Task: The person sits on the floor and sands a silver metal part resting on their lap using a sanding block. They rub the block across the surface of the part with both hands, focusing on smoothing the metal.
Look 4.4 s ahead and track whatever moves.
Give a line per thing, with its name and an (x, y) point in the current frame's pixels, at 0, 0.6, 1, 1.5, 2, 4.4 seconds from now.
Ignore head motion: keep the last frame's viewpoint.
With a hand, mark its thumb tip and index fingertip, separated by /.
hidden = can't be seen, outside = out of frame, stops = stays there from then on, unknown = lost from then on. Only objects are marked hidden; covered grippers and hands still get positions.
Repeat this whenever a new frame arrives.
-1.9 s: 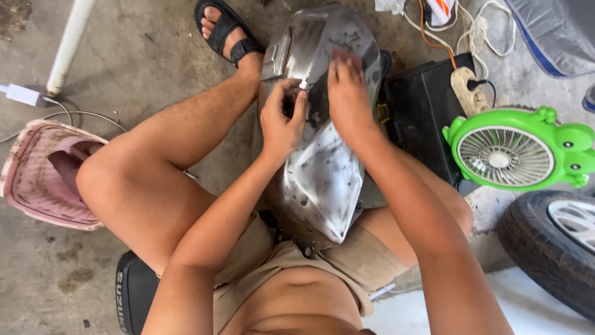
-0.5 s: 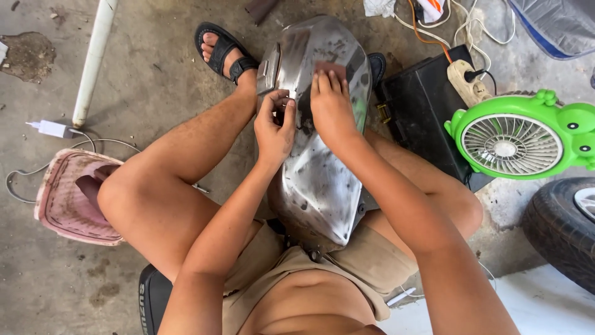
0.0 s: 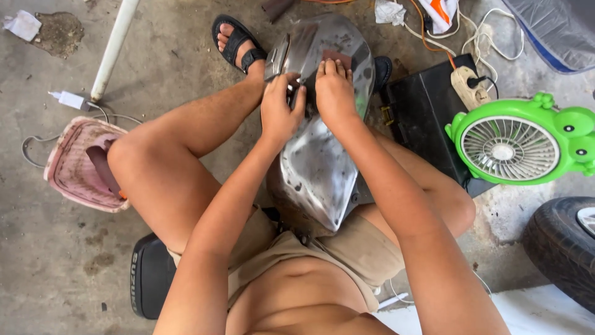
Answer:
silver metal fuel tank: (316, 121) (315, 132) (310, 132) (311, 137) (309, 126) (312, 114)
folded brown sandpaper block: (336, 65) (333, 65) (327, 74) (327, 79) (333, 66) (327, 78)
left hand: (301, 91)/(298, 77) (301, 110)/(300, 96) (295, 122)/(293, 103) (299, 120)/(295, 103) (295, 98)/(292, 84) unknown
right hand: (323, 85)/(325, 64) (321, 75)/(323, 63) (318, 91)/(318, 69) (319, 92)/(318, 74) (327, 89)/(322, 62) (315, 99)/(314, 73)

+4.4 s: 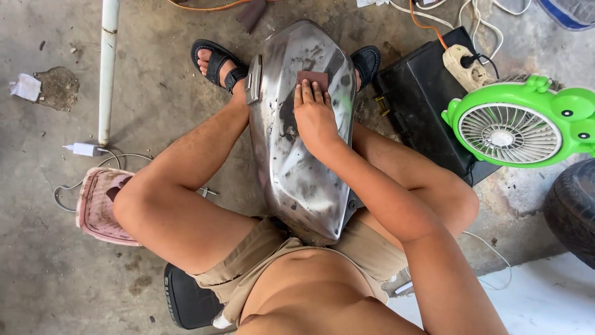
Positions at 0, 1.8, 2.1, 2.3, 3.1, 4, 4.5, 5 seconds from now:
folded brown sandpaper block: (312, 87) (314, 69) (317, 74) (306, 98) (318, 92) (336, 74) (318, 143) (308, 171)
right hand: (304, 111)/(298, 84) (309, 92)/(302, 68) (318, 96)/(305, 74) (300, 118)/(292, 95) (312, 112)/(310, 84) (339, 91)/(323, 71) (328, 148)/(327, 130) (319, 174)/(315, 161)

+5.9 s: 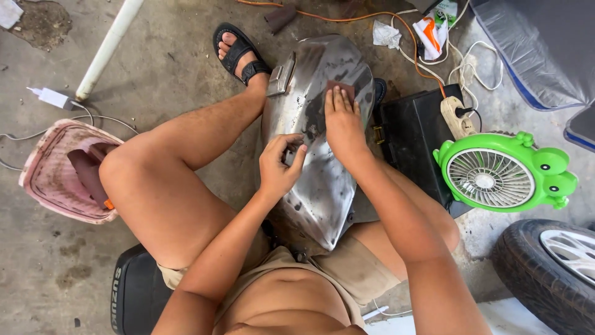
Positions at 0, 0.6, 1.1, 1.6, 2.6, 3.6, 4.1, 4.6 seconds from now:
folded brown sandpaper block: (339, 95) (337, 100) (343, 86) (342, 91) (304, 180) (334, 176) (320, 176) (330, 179)
left hand: (303, 145)/(303, 139) (300, 145)/(298, 136) (301, 146)/(299, 137) (300, 143)/(298, 134) (301, 178)/(287, 160) (319, 177)/(335, 154) (315, 166)/(347, 156) (340, 173)/(352, 164)
right hand: (339, 122)/(330, 90) (325, 123)/(328, 95) (331, 104)/(335, 77) (335, 114)/(334, 83) (307, 183)/(307, 172) (340, 186)/(335, 181) (333, 187)/(327, 184) (333, 188)/(327, 185)

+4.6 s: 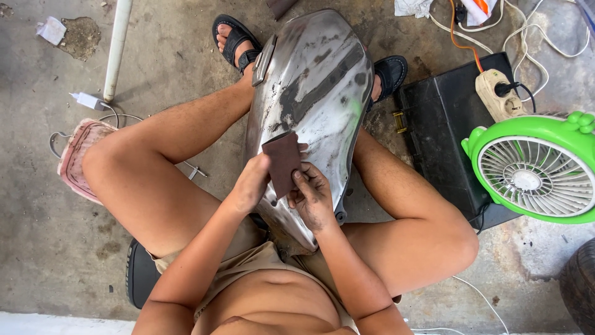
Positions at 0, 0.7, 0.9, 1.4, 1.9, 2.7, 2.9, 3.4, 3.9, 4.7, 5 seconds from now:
silver metal fuel tank: (307, 126) (307, 126) (303, 135) (316, 135) (317, 126) (321, 129) (321, 127) (319, 125) (319, 132) (315, 133) (314, 130)
folded brown sandpaper block: (284, 164) (299, 163) (288, 141) (289, 104) (286, 107) (288, 114) (298, 93) (288, 108) (292, 102) (281, 99) (283, 98)
left hand: (274, 155)/(301, 146) (281, 158)/(268, 121) (248, 130)/(239, 105) (241, 118)/(246, 108) (239, 111)/(243, 103) (242, 109)/(245, 101) (244, 110)/(246, 102) (239, 108)/(243, 100) (244, 112)/(245, 104) stops
right hand: (299, 174)/(293, 171) (297, 167)/(297, 150) (294, 157)/(279, 134) (289, 127)/(274, 92) (282, 126)/(270, 102) (284, 133)/(271, 107) (294, 108)/(284, 80) (286, 123)/(273, 97) (290, 115)/(277, 92) (279, 111)/(266, 96) (281, 110)/(268, 95)

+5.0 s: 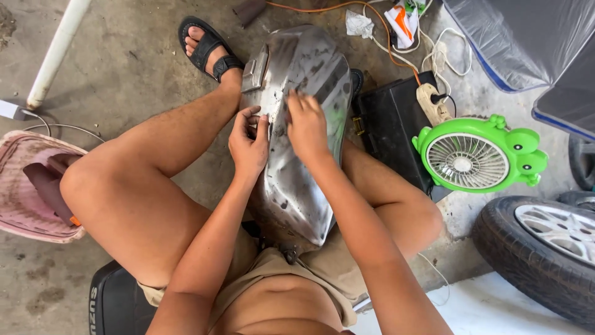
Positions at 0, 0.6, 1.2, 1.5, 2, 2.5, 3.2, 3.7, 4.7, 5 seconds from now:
folded brown sandpaper block: (299, 106) (298, 131) (302, 123) (301, 111) (301, 124) (304, 100) (300, 110) (305, 112) (296, 120) (294, 121)
right hand: (294, 117)/(287, 102) (291, 141)/(285, 118) (296, 138)/(288, 112) (295, 123)/(288, 99) (296, 143)/(288, 110) (298, 112)/(292, 95) (292, 121)/(285, 101) (295, 123)/(291, 99) (286, 124)/(280, 119) (279, 132)/(277, 119)

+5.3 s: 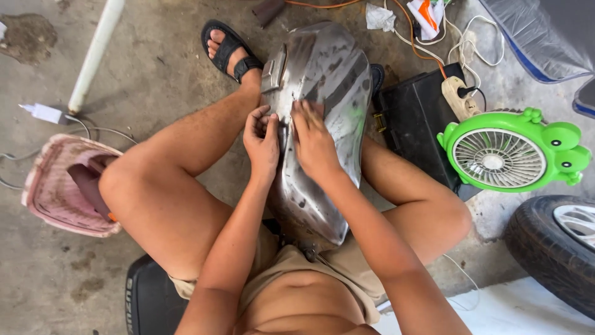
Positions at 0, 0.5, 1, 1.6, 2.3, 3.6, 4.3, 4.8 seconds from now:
folded brown sandpaper block: (309, 114) (310, 124) (317, 103) (317, 115) (312, 124) (320, 107) (319, 102) (304, 130)
right hand: (296, 128)/(291, 112) (300, 133)/(294, 115) (304, 107)/(304, 89) (305, 126)/(304, 104) (301, 140)/(295, 115) (306, 126)/(303, 100) (301, 114)/(300, 95) (290, 145)/(287, 126)

